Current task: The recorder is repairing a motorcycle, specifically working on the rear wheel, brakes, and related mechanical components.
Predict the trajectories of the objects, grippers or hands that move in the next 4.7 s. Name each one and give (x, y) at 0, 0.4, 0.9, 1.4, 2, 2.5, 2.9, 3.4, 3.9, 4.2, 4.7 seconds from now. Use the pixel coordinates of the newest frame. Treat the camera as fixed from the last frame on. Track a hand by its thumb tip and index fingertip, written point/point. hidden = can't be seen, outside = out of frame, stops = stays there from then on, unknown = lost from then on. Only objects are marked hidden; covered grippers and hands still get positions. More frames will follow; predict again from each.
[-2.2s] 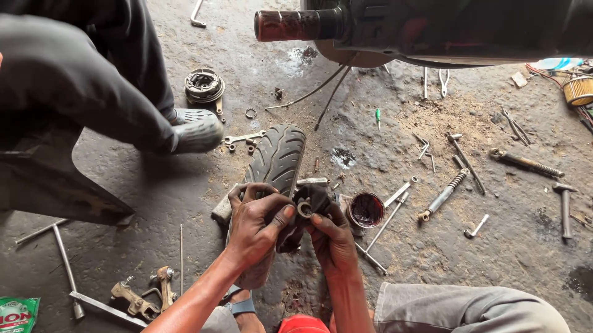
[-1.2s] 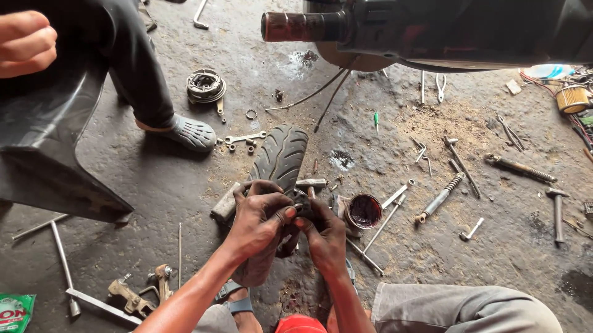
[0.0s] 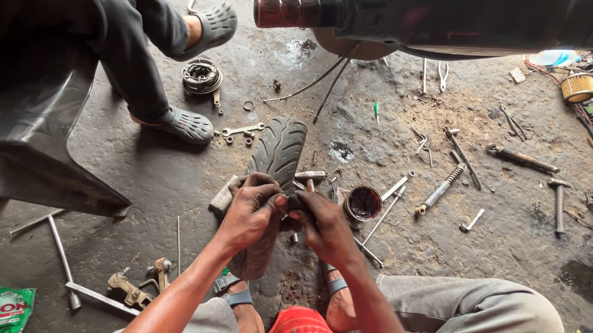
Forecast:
scooter wheel with tire: (269, 192) (268, 195) (269, 194) (269, 195) (270, 195) (268, 195) (264, 196) (266, 196) (251, 196) (257, 191) (259, 189)
black rag: (296, 208) (299, 206) (291, 227) (298, 207) (293, 221) (281, 241) (313, 236) stops
small metal hub spacer: (288, 201) (288, 202) (292, 198) (287, 205) (287, 203) (284, 199) (285, 199) (282, 203) (280, 205) (272, 196) (271, 197)
left hand: (282, 198)/(282, 197) (286, 200)/(286, 201) (288, 214)/(286, 200) (288, 215)/(287, 206) (281, 211)/(284, 202) (278, 203)/(280, 195) (276, 199)/(274, 196) (279, 203)/(273, 202) (262, 197)/(210, 153) (248, 195)/(207, 154) (245, 194)/(210, 154)
right hand: (298, 212)/(297, 192) (309, 211)/(296, 198) (303, 203)/(294, 198) (292, 207)/(289, 193) (299, 207)/(296, 193) (285, 226)/(288, 222) (299, 245)/(301, 236) (277, 218)/(278, 190) (278, 209)/(286, 194) (267, 206)/(274, 193) (270, 204)/(274, 193)

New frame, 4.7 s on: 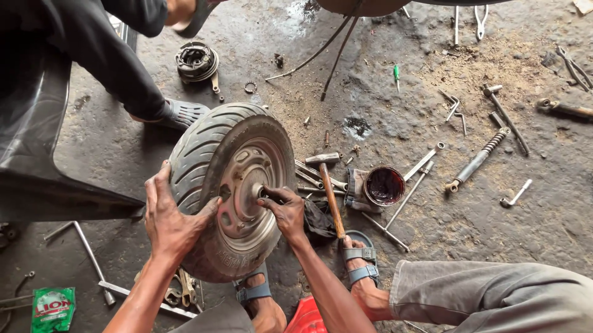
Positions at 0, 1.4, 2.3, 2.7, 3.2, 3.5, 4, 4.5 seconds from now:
scooter wheel with tire: (233, 191) (231, 189) (225, 200) stops
wooden-handled hammer: (329, 190) (328, 174) (282, 235) (273, 235) (271, 236) (272, 228) stops
left hand: (218, 200)/(168, 161) (211, 203)/(161, 161) (210, 201)/(154, 160) stops
right hand: (259, 199)/(264, 186) (305, 181)/(323, 167) (287, 226)/(274, 237) (281, 224)/(269, 235) (273, 227)/(264, 236) (270, 226)/(262, 230) (268, 228)/(262, 224) (268, 225)/(260, 228)

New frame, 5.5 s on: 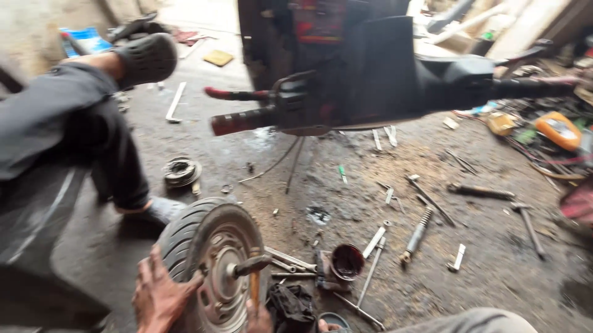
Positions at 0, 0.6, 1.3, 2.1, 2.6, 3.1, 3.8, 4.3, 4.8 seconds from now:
scooter wheel with tire: (213, 270) (199, 289) (199, 286) (200, 289) (200, 289) (199, 280) (201, 264) (214, 273) (223, 292)
wooden-handled hammer: hidden (252, 316) (250, 317) (282, 307) outside outside outside outside outside
left hand: (199, 279)/(151, 246) (192, 288)/(142, 254) (194, 288)/(142, 254) (195, 287)/(142, 253) (194, 286)/(141, 253) (198, 287)/(144, 254) (217, 264)/(161, 244) (234, 263)/(184, 244) (244, 281)/(189, 243)

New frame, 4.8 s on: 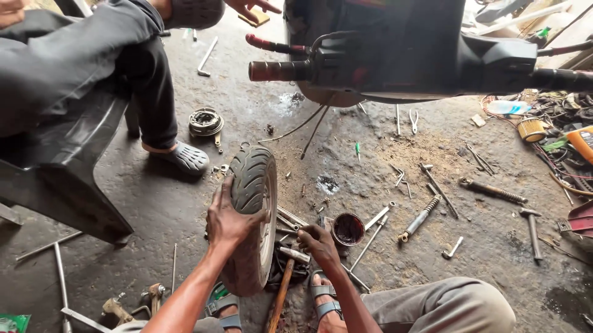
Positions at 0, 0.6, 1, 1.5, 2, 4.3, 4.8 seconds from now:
scooter wheel with tire: (250, 219) (250, 219) (254, 211) (257, 205) (247, 227) hidden hidden
left hand: (270, 214)/(227, 172) (270, 219)/(235, 170) (273, 208)/(238, 158) (262, 210)/(236, 158) (250, 252)/(228, 188) unknown
right hand: (300, 232)/(299, 232) (274, 266)/(273, 251) (298, 202)/(299, 185) (306, 178)/(306, 161) (320, 192)/(322, 174) (317, 190)/(321, 182) (316, 195)/(316, 185)

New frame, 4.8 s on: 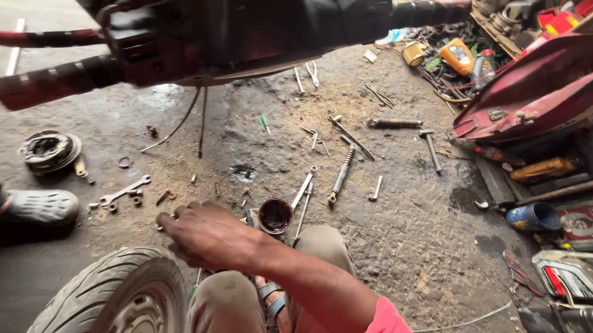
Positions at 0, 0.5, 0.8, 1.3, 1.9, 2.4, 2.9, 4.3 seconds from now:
right hand: (181, 241)/(177, 229) (180, 253)/(162, 221) (170, 251)/(163, 221) (218, 151)/(211, 136) (217, 167)/(207, 148) (196, 220)/(183, 195) (198, 219)/(188, 195) (196, 194)/(182, 173)

